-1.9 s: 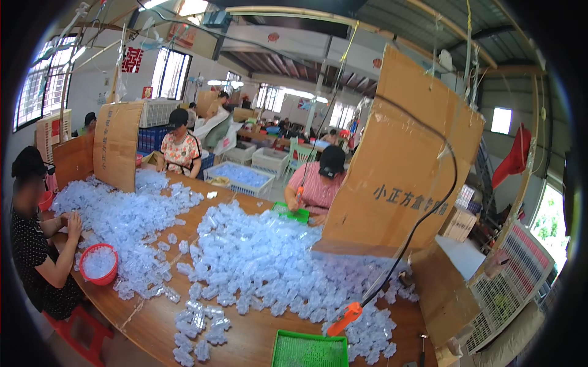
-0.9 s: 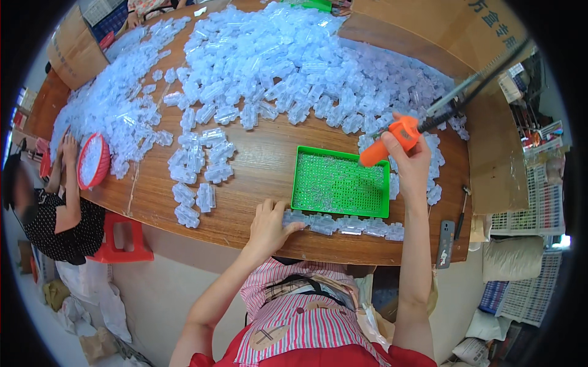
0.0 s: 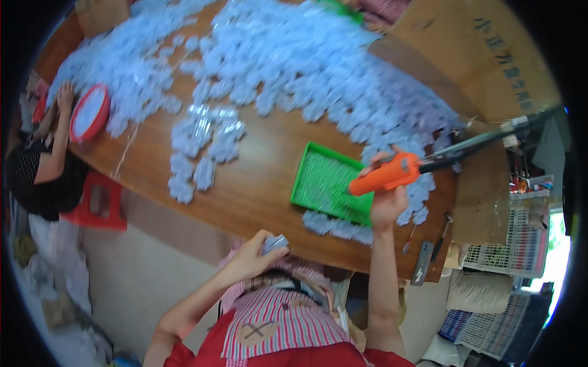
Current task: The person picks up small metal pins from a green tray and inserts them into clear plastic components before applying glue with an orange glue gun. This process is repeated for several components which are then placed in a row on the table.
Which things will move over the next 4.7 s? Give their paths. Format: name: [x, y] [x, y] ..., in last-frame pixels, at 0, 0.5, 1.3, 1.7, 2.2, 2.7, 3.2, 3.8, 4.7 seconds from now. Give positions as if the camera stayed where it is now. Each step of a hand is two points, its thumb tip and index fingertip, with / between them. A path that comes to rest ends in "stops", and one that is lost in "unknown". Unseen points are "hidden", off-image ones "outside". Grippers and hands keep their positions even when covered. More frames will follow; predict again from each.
orange corded handheld tool: [386, 174] [340, 241] [329, 264] [326, 266] [338, 255] [325, 257] [317, 275] [332, 259] [322, 259]
clear plastic component: [275, 244] [293, 261] [294, 260] [293, 260] [290, 257] stops
left hand: [283, 250]/[273, 244] [299, 262]/[300, 265] [299, 262]/[295, 266] [298, 262]/[294, 264] [298, 260]/[294, 256] [301, 262]/[296, 259] stops
right hand: [404, 182]/[392, 149] [348, 246]/[330, 223] [325, 279]/[311, 250] [315, 278]/[306, 249] [356, 269]/[328, 237] [331, 275]/[311, 243] [304, 287]/[299, 256] [340, 276]/[320, 240] [310, 276]/[302, 247]

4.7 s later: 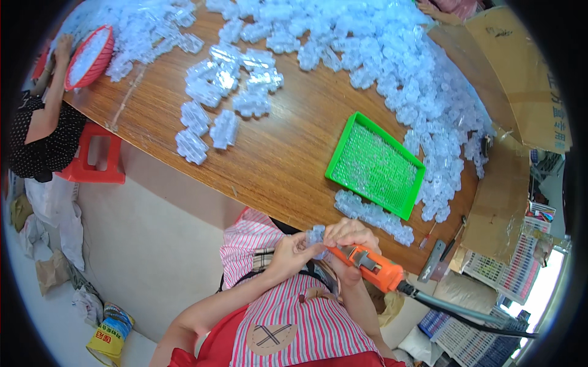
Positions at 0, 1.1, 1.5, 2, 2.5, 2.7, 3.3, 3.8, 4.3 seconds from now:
orange corded handheld tool: [369, 265] [429, 250] [423, 254] [396, 268] [379, 263] [376, 267] [394, 270] [380, 263] [379, 260]
clear plastic component: [317, 239] [280, 171] stops
clear plastic component: [348, 203] [350, 207] [333, 223] [312, 245] [315, 244] [316, 242] [311, 239] stops
left hand: [321, 247]/[321, 243] [340, 220]/[347, 204] [328, 237]/[330, 208] [316, 246]/[311, 242] [319, 248]/[313, 243] [319, 247]/[313, 242] [318, 243]/[315, 237] [319, 243]/[317, 242] [322, 245]/[318, 247]
right hand: [348, 279]/[339, 240] [429, 255]/[415, 224] [422, 261]/[407, 227] [396, 289]/[378, 243] [375, 279]/[355, 238] [365, 284]/[352, 244] [396, 293]/[374, 240] [378, 282]/[354, 235] [378, 275]/[354, 235]

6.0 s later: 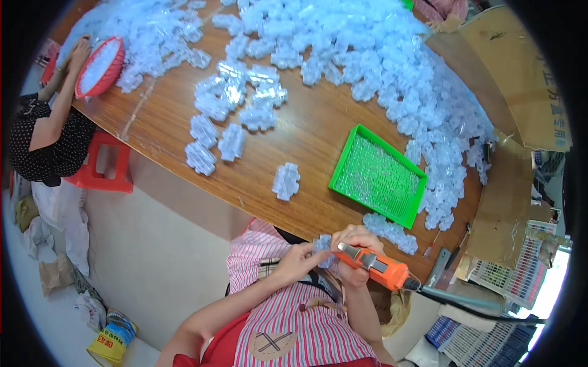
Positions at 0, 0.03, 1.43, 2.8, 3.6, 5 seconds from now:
orange corded handheld tool: [372, 266] [373, 264] [439, 259] [380, 279] [402, 278] [402, 269]
clear plastic component: [323, 249] [323, 249] [328, 152] stops
clear plastic component: [376, 224] [376, 224] [370, 229] [318, 252] [315, 249] [324, 252]
left hand: [326, 255]/[323, 257] [326, 255]/[321, 258] [362, 235]/[363, 218] [322, 257]/[319, 252] stops
right hand: [357, 283]/[348, 240] [357, 280]/[347, 237] [436, 264]/[424, 234] [367, 294]/[354, 255] [400, 296]/[375, 249] [401, 288]/[379, 239]

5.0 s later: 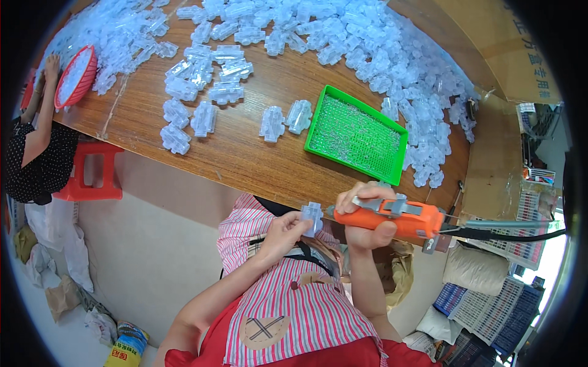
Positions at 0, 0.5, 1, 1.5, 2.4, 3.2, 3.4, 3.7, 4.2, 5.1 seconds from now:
orange corded handheld tool: [390, 217] [378, 219] [371, 221] [425, 201] [448, 206] [408, 219] [392, 227] [380, 229] [371, 224] [394, 223]
clear plastic component: [311, 219] [312, 219] [312, 218] [288, 171] [276, 147] stops
clear plastic component: [383, 191] [383, 191] [383, 191] [385, 193] [388, 196] [309, 227] [309, 228] [307, 220] [309, 218] [299, 219]
left hand: [310, 222]/[310, 221] [309, 221]/[309, 221] [309, 220]/[309, 221] [287, 172]/[273, 161] [376, 201]/[380, 190] [318, 235]/[307, 217] [318, 232]/[302, 217] [318, 225]/[294, 213] [320, 225]/[296, 212] [305, 222]/[295, 213]
right hand: [393, 236]/[362, 189] [379, 237]/[350, 197] [361, 235]/[340, 198] [427, 203]/[405, 176] [444, 196]/[438, 185] [412, 228]/[382, 192] [397, 246]/[365, 202] [387, 255]/[355, 207] [372, 243]/[344, 204] [403, 243]/[367, 195]

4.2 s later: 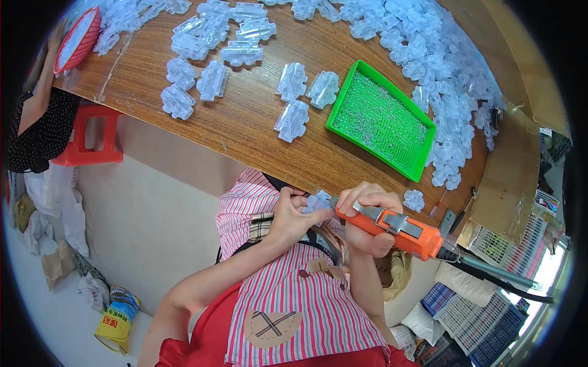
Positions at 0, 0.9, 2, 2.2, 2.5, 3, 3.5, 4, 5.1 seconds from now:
orange corded handheld tool: [391, 228] [415, 229] [395, 224] [388, 229] [399, 220] [389, 218] [379, 223] [440, 150] [493, 86]
clear plastic component: [323, 89] [323, 89] [323, 89] [323, 89] [323, 89] [323, 89] [323, 89] [323, 89] [349, 103]
clear plastic component: [318, 204] [310, 207] [318, 193] [316, 191] [317, 198] [318, 202] [318, 205] [327, 184] [294, 77]
left hand: [328, 212]/[304, 194] [313, 208]/[304, 195] [316, 204]/[300, 195] [315, 204]/[300, 195] [316, 202]/[303, 193] [316, 205]/[307, 198] [315, 207]/[306, 200] [305, 182]/[299, 157] [281, 89]/[277, 87]
right hand: [391, 251]/[364, 198] [424, 256]/[392, 194] [386, 246]/[357, 193] [374, 246]/[348, 196] [399, 242]/[364, 179] [391, 238]/[358, 187] [352, 237]/[342, 191] [440, 149]/[439, 126] [336, 127]/[375, 89]

